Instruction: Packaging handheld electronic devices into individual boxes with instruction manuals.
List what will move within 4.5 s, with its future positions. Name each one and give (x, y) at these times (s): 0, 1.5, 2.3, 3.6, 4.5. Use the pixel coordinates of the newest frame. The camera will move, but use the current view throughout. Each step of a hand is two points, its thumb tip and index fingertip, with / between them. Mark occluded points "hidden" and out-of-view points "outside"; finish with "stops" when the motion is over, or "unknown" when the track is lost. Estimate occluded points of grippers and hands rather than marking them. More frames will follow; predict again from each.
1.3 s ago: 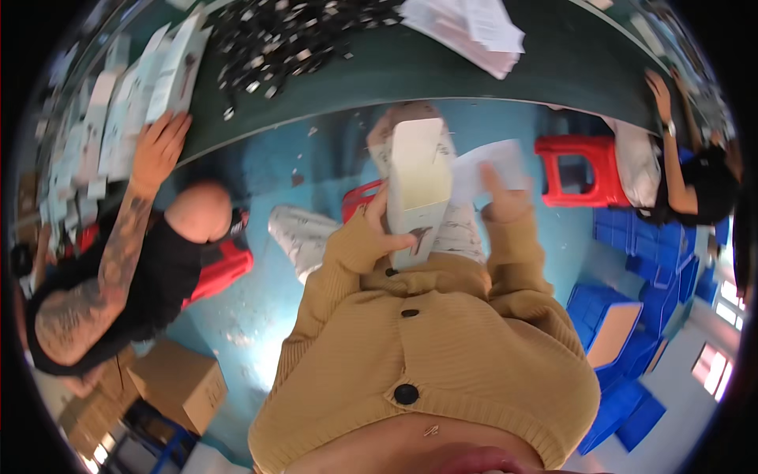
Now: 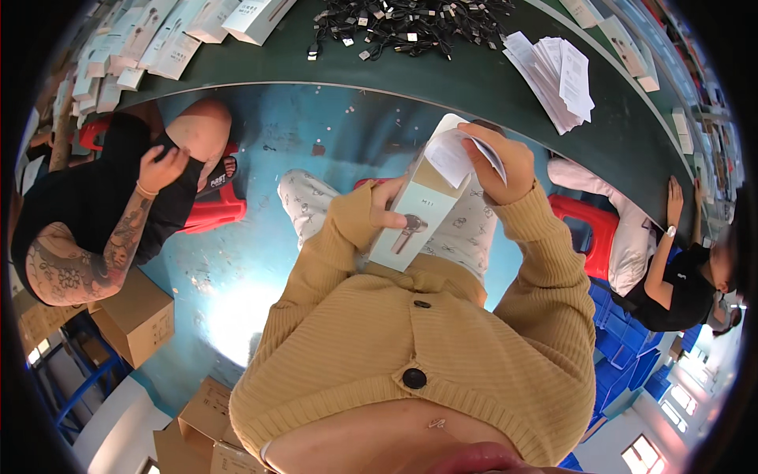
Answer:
white product box: (419, 201) (408, 190) (632, 162) (680, 165) hidden
white product box: (261, 14) (261, 14) (261, 14) (331, 79) (410, 163)
paper instruction manual: (462, 156) (439, 139) hidden hidden hidden
paper instruction manual: hidden hidden (664, 286) (563, 120) hidden
left hand: (404, 223)/(427, 190) (421, 234)/(415, 163) (641, 167)/(629, 160) (335, 154)/(297, 89) (414, 228)/(396, 153)
right hand: (469, 146)/(462, 127) (451, 211)/(450, 176) (671, 290)/(676, 285) (613, 152)/(611, 136) (482, 44)/(494, 48)

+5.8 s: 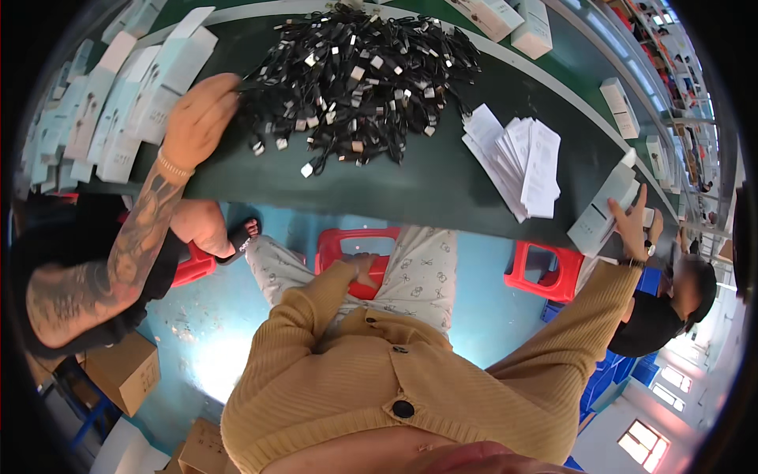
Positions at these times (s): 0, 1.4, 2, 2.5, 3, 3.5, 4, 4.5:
white product box: (169, 81) (169, 69) (211, 161) (382, 206) (404, 249) (415, 250) (543, 226) (596, 193)
white product box: hidden hidden (123, 135) (123, 135) (123, 135) (123, 135) (123, 135) (133, 109)
paper instruction manual: (541, 166) (518, 140) (537, 161) (528, 184) (488, 181) hidden hidden hidden
black USB cable: hidden (531, 209) (562, 219) (614, 256) (581, 226) hidden hidden hidden
left hand: (377, 285)/(378, 249) (182, 96)/(145, 70) (220, 232)/(225, 165) (349, 278)/(350, 203) (372, 308)/(372, 238) (394, 307)/(392, 237) (466, 305)/(458, 214) (161, 89)/(126, 76)
right hand: (612, 200)/(642, 183) (521, 204)/(532, 180) (551, 202)/(562, 205) (566, 237)/(562, 222) (540, 210)/(524, 200) (454, 302)/(453, 243) (539, 251)/(614, 185) (599, 156)/(621, 140)

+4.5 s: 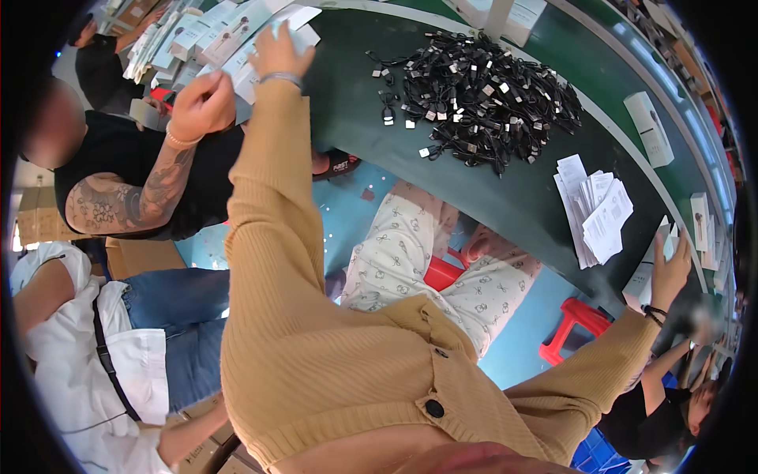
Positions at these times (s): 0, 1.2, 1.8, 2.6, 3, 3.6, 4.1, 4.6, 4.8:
white product box: (651, 270) (655, 285) stops
white product box: (282, 50) (488, 251) (495, 268) (471, 238) (472, 232) (509, 253) (638, 265) (666, 268) (666, 268)
white product box: hidden hidden outside outside outside outside outside outside (367, 108)
paper instruction manual: (608, 220) (606, 220) (565, 292) hidden hidden hidden hidden hidden hidden
black USB cable: hidden hidden hidden (528, 139) (577, 187) hidden hidden hidden hidden
left hand: (311, 45)/(283, 20) (473, 273)/(480, 220) (469, 299)/(489, 246) (458, 265)/(463, 213) (457, 271)/(461, 209) (486, 312)/(504, 234) (486, 255)/(489, 212) (434, 182)/(375, 164) (406, 126)/(331, 106)
right hand: (662, 235)/(684, 225) (597, 242)/(600, 238) (605, 289)/(606, 276) (524, 142)/(535, 150) (574, 194)/(580, 185) (478, 314)/(532, 273) (638, 274)/(659, 267) (636, 252)/(652, 242) (630, 252)/(643, 239)

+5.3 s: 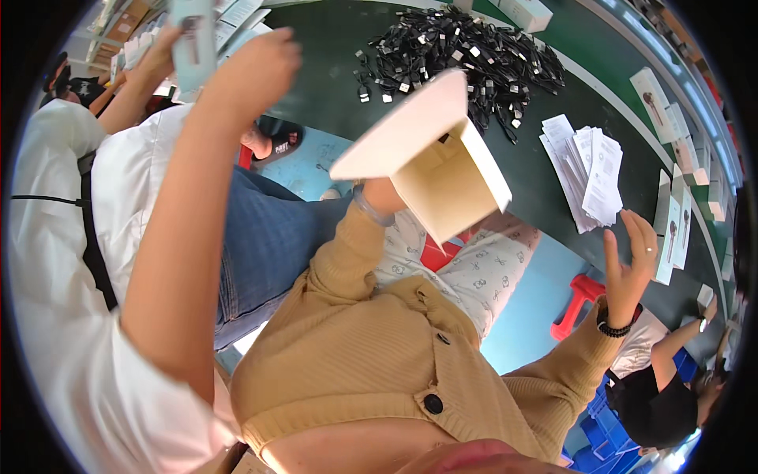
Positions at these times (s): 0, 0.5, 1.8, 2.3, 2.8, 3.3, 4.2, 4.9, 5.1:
white product box: (436, 166) (476, 135) (551, 108) (530, 45) (567, 79) (568, 57) (525, 241) (512, 307) (485, 309)
paper instruction manual: (603, 175) (603, 175) (603, 167) (611, 187) (621, 191) (626, 187) (608, 234) (493, 312) (515, 310)
left hand: (429, 146)/(434, 121) (452, 181)/(436, 122) (470, 108)/(479, 48) (451, 16)/outside outside (526, 36)/outside (474, 253)/(475, 204) (485, 276)/(496, 267) (471, 262)/(477, 242)
right hand: (612, 232)/(626, 212) (586, 233)/(611, 201) (593, 214)/(596, 205) (630, 203)/(633, 194) (638, 214)/(638, 201) (644, 211)/(646, 199) (654, 252)/(648, 238) (504, 307)/(509, 306) (518, 321)/(520, 313)

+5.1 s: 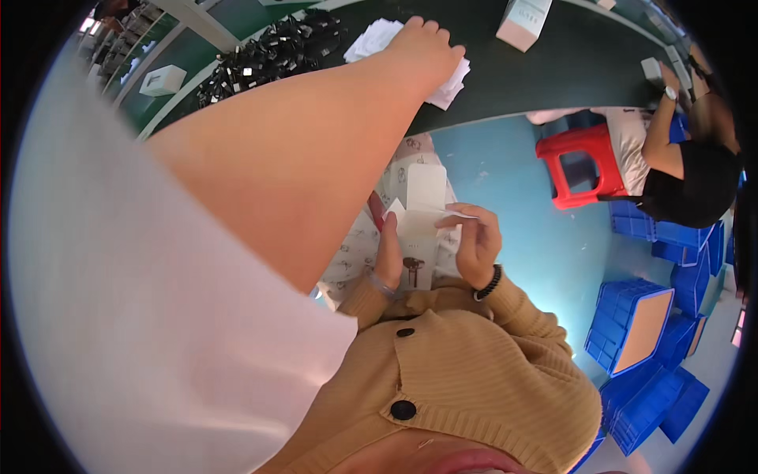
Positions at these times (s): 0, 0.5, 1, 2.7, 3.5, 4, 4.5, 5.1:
white product box: (418, 237) (438, 242) (370, 205) (589, 69) stops
white product box: hidden hidden hidden hidden hidden (239, 214) (353, 182) (369, 178)
paper instruction manual: (444, 214) (467, 205) hidden hidden hidden hidden hidden hidden
paper instruction manual: hidden hidden hidden (373, 36) (373, 36) (386, 56) (378, 81) (281, 149)
left hand: (392, 212)/(391, 193) (415, 217)/(451, 216) (340, 215)/(345, 188) (151, 161)/(146, 152) (167, 129)/(167, 131) (256, 237)/(247, 209) (373, 240)/(339, 184) (376, 237)/(354, 178)
right hand: (467, 221)/(460, 213) (498, 187)/(486, 180) (357, 105)/(361, 82) (591, 50)/(602, 31) (409, 95)/(394, 47) (438, 90)/(434, 82) (476, 62)/(473, 37) (363, 145)/(348, 121)

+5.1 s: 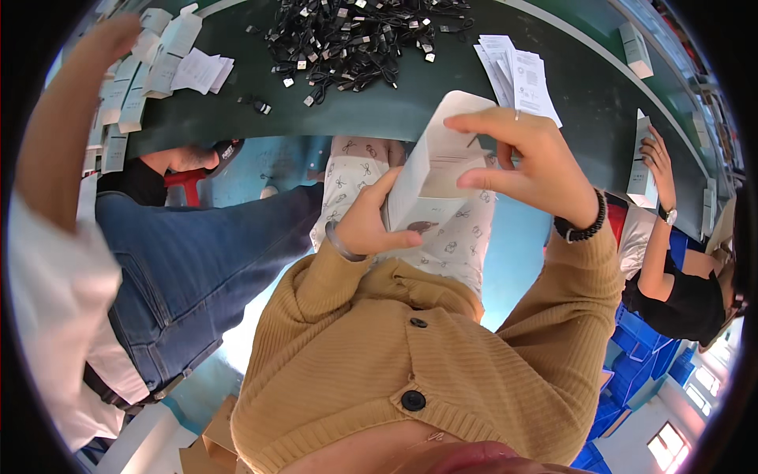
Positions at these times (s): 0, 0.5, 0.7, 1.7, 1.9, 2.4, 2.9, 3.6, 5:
white product box: (434, 178) (414, 157) (431, 162) (664, 165) (657, 176) stops
white product box: (173, 53) (173, 53) (173, 53) (175, 34) (182, 28) (235, 3) (438, 218) (501, 292) (409, 221)
paper instruction manual: (532, 85) (532, 85) (532, 85) (532, 85) (532, 85) (541, 82) (587, 110) (534, 201) hidden
black USB cable: hidden (475, 26) (474, 138) hidden hidden hidden hidden hidden hidden
left hand: (421, 244)/(417, 170) (413, 220)/(394, 148) (430, 222)/(412, 145) (186, 57)/(155, 60) (187, 44)/(158, 46) (240, 26)/(190, 11) (415, 234)/(418, 161) (436, 263)/(454, 184) (398, 216)/(393, 155)
right hand: (474, 160)/(468, 125) (473, 31)/(468, 22) (468, 158)/(474, 119) (646, 130)/(659, 123) (576, 125)/(582, 89) (546, 129)/(545, 117) (605, 128)/(606, 116) (544, 187)/(540, 170) (466, 47)/(475, 32)

